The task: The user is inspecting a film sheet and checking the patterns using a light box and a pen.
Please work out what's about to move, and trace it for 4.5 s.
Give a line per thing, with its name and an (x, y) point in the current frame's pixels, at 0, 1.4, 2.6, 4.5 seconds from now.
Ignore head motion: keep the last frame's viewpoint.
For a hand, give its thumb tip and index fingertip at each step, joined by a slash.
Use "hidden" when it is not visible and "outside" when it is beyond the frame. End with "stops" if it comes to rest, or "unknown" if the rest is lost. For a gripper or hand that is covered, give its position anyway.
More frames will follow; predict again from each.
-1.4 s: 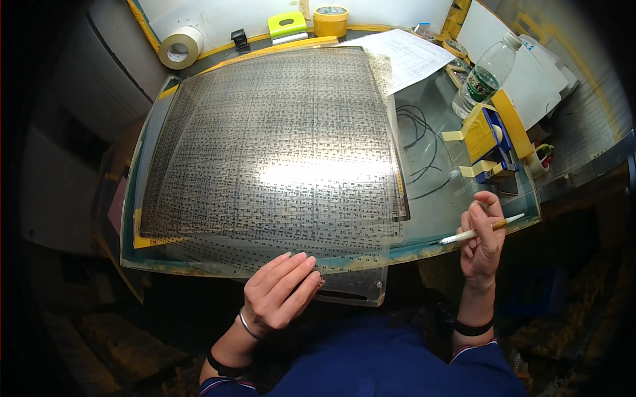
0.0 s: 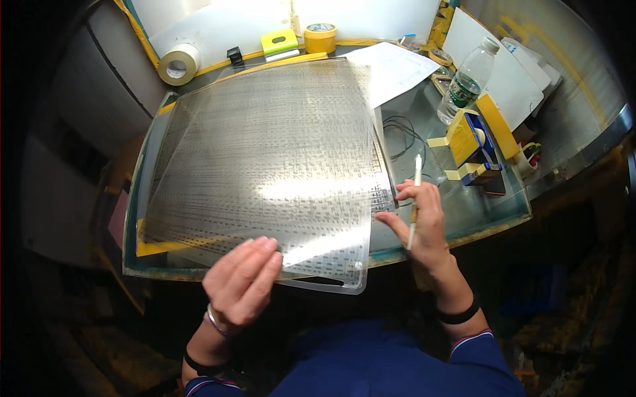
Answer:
transparent patterned film sheet: (266, 164) (270, 173) (266, 175) (282, 172)
white pen knife with tan band: (414, 201) (411, 211) hidden (419, 258)
left hand: (269, 260)/(277, 254) (278, 277)/(285, 270) (262, 269)/(270, 260) (338, 279)/(339, 252)
right hand: (384, 211)/(402, 196) (380, 236)/(397, 210) unknown

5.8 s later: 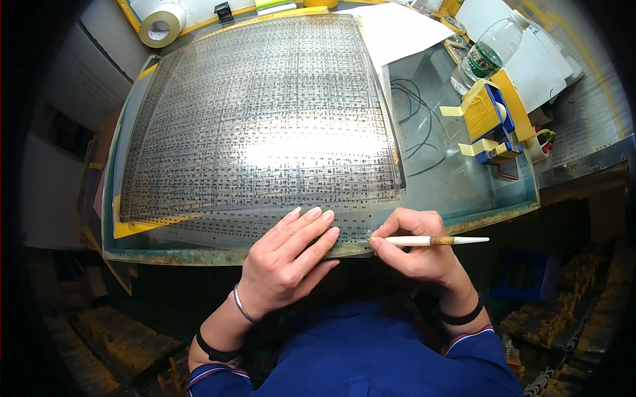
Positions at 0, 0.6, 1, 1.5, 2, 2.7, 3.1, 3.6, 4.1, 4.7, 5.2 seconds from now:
white pen knife with tan band: (429, 240) (430, 238) (447, 221) (438, 227) (438, 227) (436, 230) (438, 224) (453, 227) (456, 238) (444, 243) (453, 248)
right hand: (374, 236)/(380, 237) (373, 238)/(379, 238) (391, 215)/(395, 218) (385, 221)/(391, 223) (384, 220)/(390, 222) (384, 221)/(390, 224) (383, 220)/(390, 223) (415, 196)/(403, 190) (427, 211)/(401, 216) (415, 211)/(399, 208) (422, 233)/(391, 240)

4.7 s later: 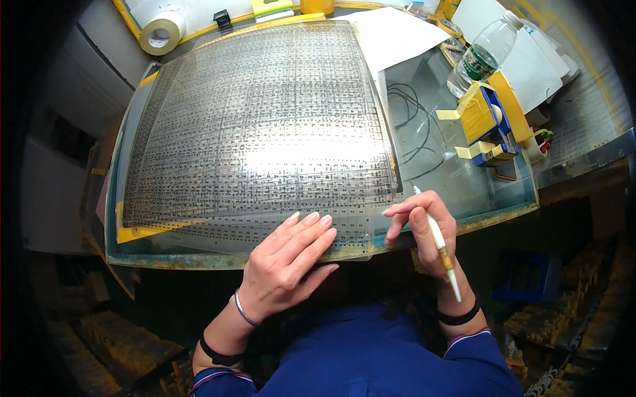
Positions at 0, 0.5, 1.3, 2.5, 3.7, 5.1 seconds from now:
transparent patterned film sheet: (270, 135) (271, 134) (263, 137) (262, 136) (261, 159) hidden
white pen knife with tan band: (440, 245) (449, 250) (402, 275) (412, 276) (420, 217) (403, 231)
left hand: (331, 264)/(332, 228) (333, 266)/(321, 210) (336, 282)/(326, 230) (337, 285)/(327, 240) (310, 284)/(309, 258) unknown
right hand: (411, 215)/(396, 211) (418, 236)/(387, 243) (349, 282)/(356, 278) (366, 292)/(378, 289) (362, 218)/(362, 217) (356, 225)/(356, 219)

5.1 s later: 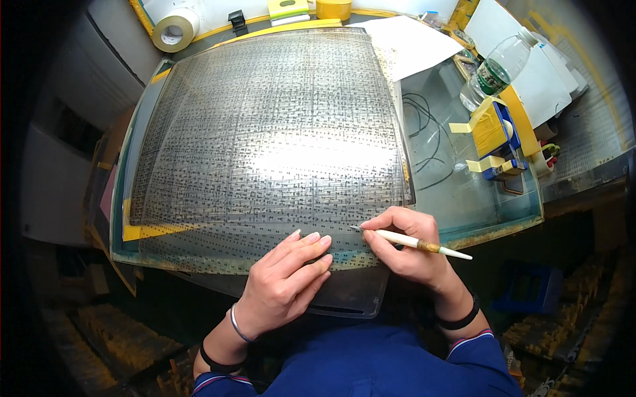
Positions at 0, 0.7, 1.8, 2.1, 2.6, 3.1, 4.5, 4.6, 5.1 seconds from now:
white pen knife with tan band: (414, 242) (415, 243) (415, 241) (418, 239) (408, 269) (423, 246) (397, 268) stops
right hand: (368, 235)/(369, 229) (370, 235)/(369, 230) (370, 234)/(368, 230) (370, 243)/(369, 241) (362, 258)/(353, 250) (383, 223)/(391, 208) (359, 233)/(368, 233) (358, 234)/(368, 235) (357, 239)/(368, 240)

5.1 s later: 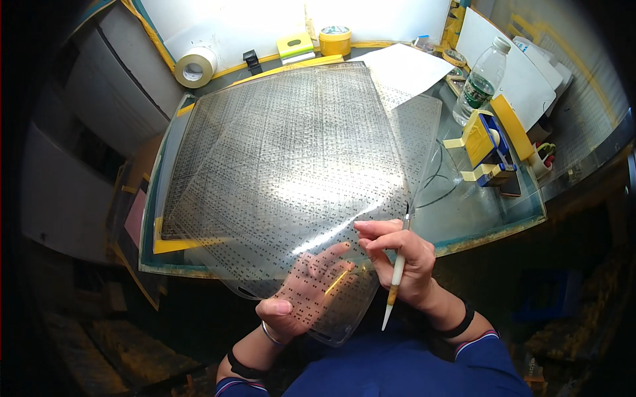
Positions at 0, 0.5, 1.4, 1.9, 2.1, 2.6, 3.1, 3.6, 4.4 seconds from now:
transparent patterned film sheet: (303, 190) (304, 190) (305, 190) (305, 190) (305, 190) (304, 190) (305, 191) (306, 188) (296, 154)
white pen knife with tan band: (397, 270) (396, 273) (395, 273) (394, 274) (393, 274) (392, 275) (402, 272) (407, 311) (478, 270)
left hand: (283, 310)/(325, 243) (280, 313)/(327, 247) (288, 311)/(333, 248) (287, 313)/(336, 251) (286, 310)/(331, 245) (284, 310)/(329, 249) (315, 302)/(329, 271) (305, 270)/(325, 290) (332, 295)/(338, 275)
right hand: (364, 244)/(371, 242) (361, 245)/(371, 247) (360, 247)/(370, 245) (360, 248)/(369, 247) (359, 248)/(368, 248) (359, 249)/(367, 249) (367, 248)/(372, 237) (366, 302)/(364, 300) (436, 214)/(434, 200)

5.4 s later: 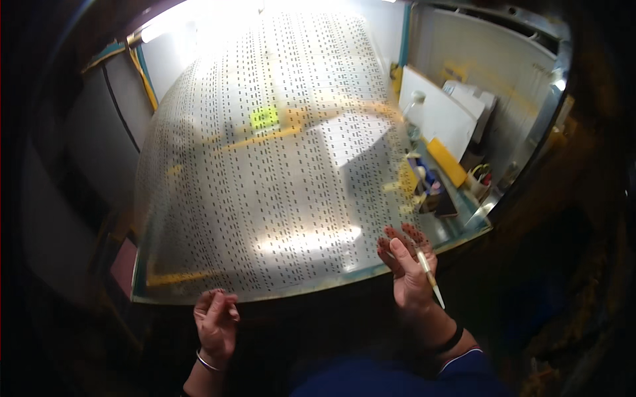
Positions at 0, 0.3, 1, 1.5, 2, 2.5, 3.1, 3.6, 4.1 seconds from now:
transparent patterned film sheet: (278, 164) (258, 224) (263, 233) stops
white pen knife with tan band: (427, 270) (396, 280) (372, 264) (363, 272) stops
left hand: (217, 295)/(220, 290) (219, 309)/(231, 324) (314, 313)/(306, 285) stops
right hand: (395, 242)/(401, 224) (367, 268)/(379, 238) (339, 262)/(327, 262) (327, 274)/(329, 271) stops

